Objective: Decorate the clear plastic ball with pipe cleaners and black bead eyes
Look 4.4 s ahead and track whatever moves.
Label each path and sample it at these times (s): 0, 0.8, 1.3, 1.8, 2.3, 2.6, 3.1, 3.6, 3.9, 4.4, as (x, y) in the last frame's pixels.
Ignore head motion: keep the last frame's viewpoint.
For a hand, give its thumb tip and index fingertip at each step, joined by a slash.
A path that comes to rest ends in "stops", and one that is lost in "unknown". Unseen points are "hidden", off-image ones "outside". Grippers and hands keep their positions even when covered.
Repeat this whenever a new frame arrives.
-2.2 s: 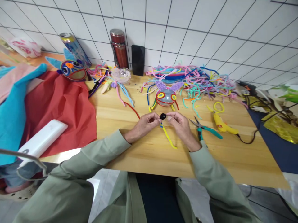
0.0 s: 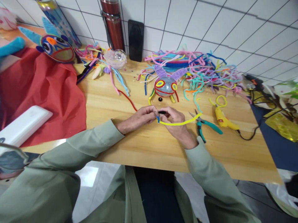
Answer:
long yellow pipe cleaner: (175, 124) (169, 136) (171, 133) (173, 131) (171, 136) (170, 138) (167, 135) (161, 132) stops
short blue pipe cleaner: (158, 118) (158, 123) (159, 123) (162, 118) (160, 123) (160, 126) (158, 125) stops
large black bead eye: (162, 113) (160, 116) (160, 116) (162, 112) (161, 116) (163, 119) (162, 121) (163, 118) (162, 121) (163, 118)
left hand: (159, 117)/(156, 118) (157, 118)/(155, 122) (158, 118)/(156, 122) (161, 117)/(157, 120) (160, 123)/(156, 121) (161, 124)/(157, 122) (161, 125)/(157, 122) (162, 123)/(156, 122) stops
right hand: (161, 115)/(157, 113) (161, 115)/(157, 117) (161, 114)/(158, 116) (162, 112)/(159, 110) (164, 117)/(161, 116) (165, 121)/(163, 120) (171, 127)/(169, 125) (214, 129)/(215, 122) (225, 127)/(225, 118) (225, 123)/(225, 119)

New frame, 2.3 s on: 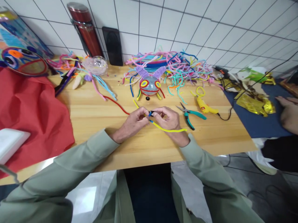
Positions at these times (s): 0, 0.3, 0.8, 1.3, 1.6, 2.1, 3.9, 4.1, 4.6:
long yellow pipe cleaner: (163, 129) (163, 131) (159, 130) (154, 128) (155, 128) (155, 129) (153, 127) (149, 127) (145, 137)
short blue pipe cleaner: (151, 120) (152, 122) (149, 122) (150, 120) (150, 120) (149, 120) (148, 121) (145, 123) (144, 125)
large black bead eye: (151, 113) (153, 116) (152, 117) (152, 115) (153, 117) (153, 114) (153, 117) (148, 123) (149, 127)
yellow hot glue gun: (204, 107) (204, 107) (204, 107) (204, 107) (204, 106) (208, 104) (178, 106) (177, 107) (177, 111)
left hand: (151, 120)/(147, 118) (152, 121)/(148, 120) (152, 121)/(148, 119) (152, 120)/(146, 119) (152, 119)/(147, 118) (152, 119)/(146, 118) (150, 117)/(148, 116) (147, 114)/(146, 114) (145, 127)/(147, 124)
right hand: (154, 113)/(151, 113) (156, 117)/(153, 116) (162, 122)/(160, 120) (199, 116)/(199, 110) (208, 112)/(207, 105) (207, 109)/(206, 106) (171, 113)/(171, 110) (171, 113)/(171, 111) unknown

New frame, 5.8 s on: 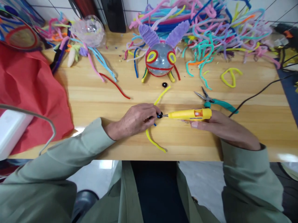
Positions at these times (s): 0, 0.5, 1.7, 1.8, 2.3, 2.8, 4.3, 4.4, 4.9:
yellow hot glue gun: (191, 115) (188, 117) (184, 118) (184, 118) (184, 119) (184, 119) (186, 117) (186, 117) (185, 120)
right hand: (188, 126)/(181, 120) (185, 126)/(188, 126) stops

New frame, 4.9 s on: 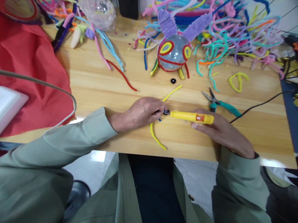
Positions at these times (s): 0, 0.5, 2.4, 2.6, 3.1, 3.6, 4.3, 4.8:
long yellow pipe cleaner: (152, 129) (152, 130) (134, 52) (122, 67) (122, 67) (141, 76) (120, 56) (120, 56)
short blue pipe cleaner: (160, 119) (160, 119) (118, 49) (91, 30) (85, 43) (81, 52) stops
large black bead eye: (166, 112) (166, 113) (168, 112) (168, 112) (168, 112) (168, 112) (168, 115) (173, 122)
yellow hot glue gun: (193, 118) (193, 118) hidden (264, 97) (256, 95) (260, 98) stops
left hand: (161, 111)/(163, 114) (161, 111)/(163, 114) (113, 34)/(113, 44) (83, 17)/(83, 22) (83, 36)/(84, 40) (134, 79)/(135, 77) (154, 101)/(157, 99) (165, 115)/(170, 112)

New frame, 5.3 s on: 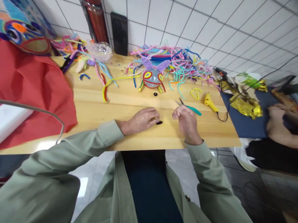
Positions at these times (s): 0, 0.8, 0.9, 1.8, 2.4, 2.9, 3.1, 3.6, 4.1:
large black bead eye: (159, 123) (173, 104) (174, 101) (166, 99) (166, 99) (166, 99) (166, 101) (165, 99) (164, 98)
left hand: (159, 120)/(159, 121) (176, 104)/(169, 107) (176, 100)/(169, 104) (168, 97)/(163, 100) (167, 96)/(162, 102) (167, 100)/(162, 103) (168, 101)/(163, 104) (166, 100)/(161, 102) (165, 99)/(159, 102)
right hand: (177, 109)/(179, 116) (176, 100)/(175, 98) (182, 94)/(180, 94) (171, 96)/(168, 95) (166, 101)/(164, 97) (167, 100)/(166, 97) (167, 100)/(165, 97) (167, 100)/(164, 97) (171, 98)/(168, 93)

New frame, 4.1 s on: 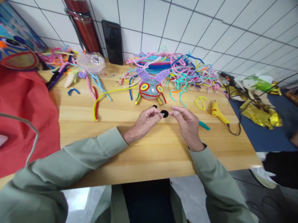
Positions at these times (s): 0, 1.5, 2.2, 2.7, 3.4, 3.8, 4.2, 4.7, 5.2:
large black bead eye: (164, 113) (161, 89) (168, 104) (163, 113) (163, 113) (162, 115) (163, 114) (162, 113) (163, 116)
left hand: (165, 116)/(159, 118) (160, 114)/(159, 118) (153, 105)/(151, 114) (153, 110)/(155, 110) (161, 113)/(158, 116) (159, 115)/(157, 118) (160, 115)/(157, 117) (160, 113)/(157, 115) (163, 115)/(160, 117)
right hand: (172, 112)/(169, 107) (161, 93)/(159, 86) (167, 107)/(165, 102) (165, 114)/(161, 110) (164, 114)/(162, 109) (163, 115)/(161, 110) (164, 113)/(164, 109) (164, 113)/(165, 107) (166, 116)/(165, 110)

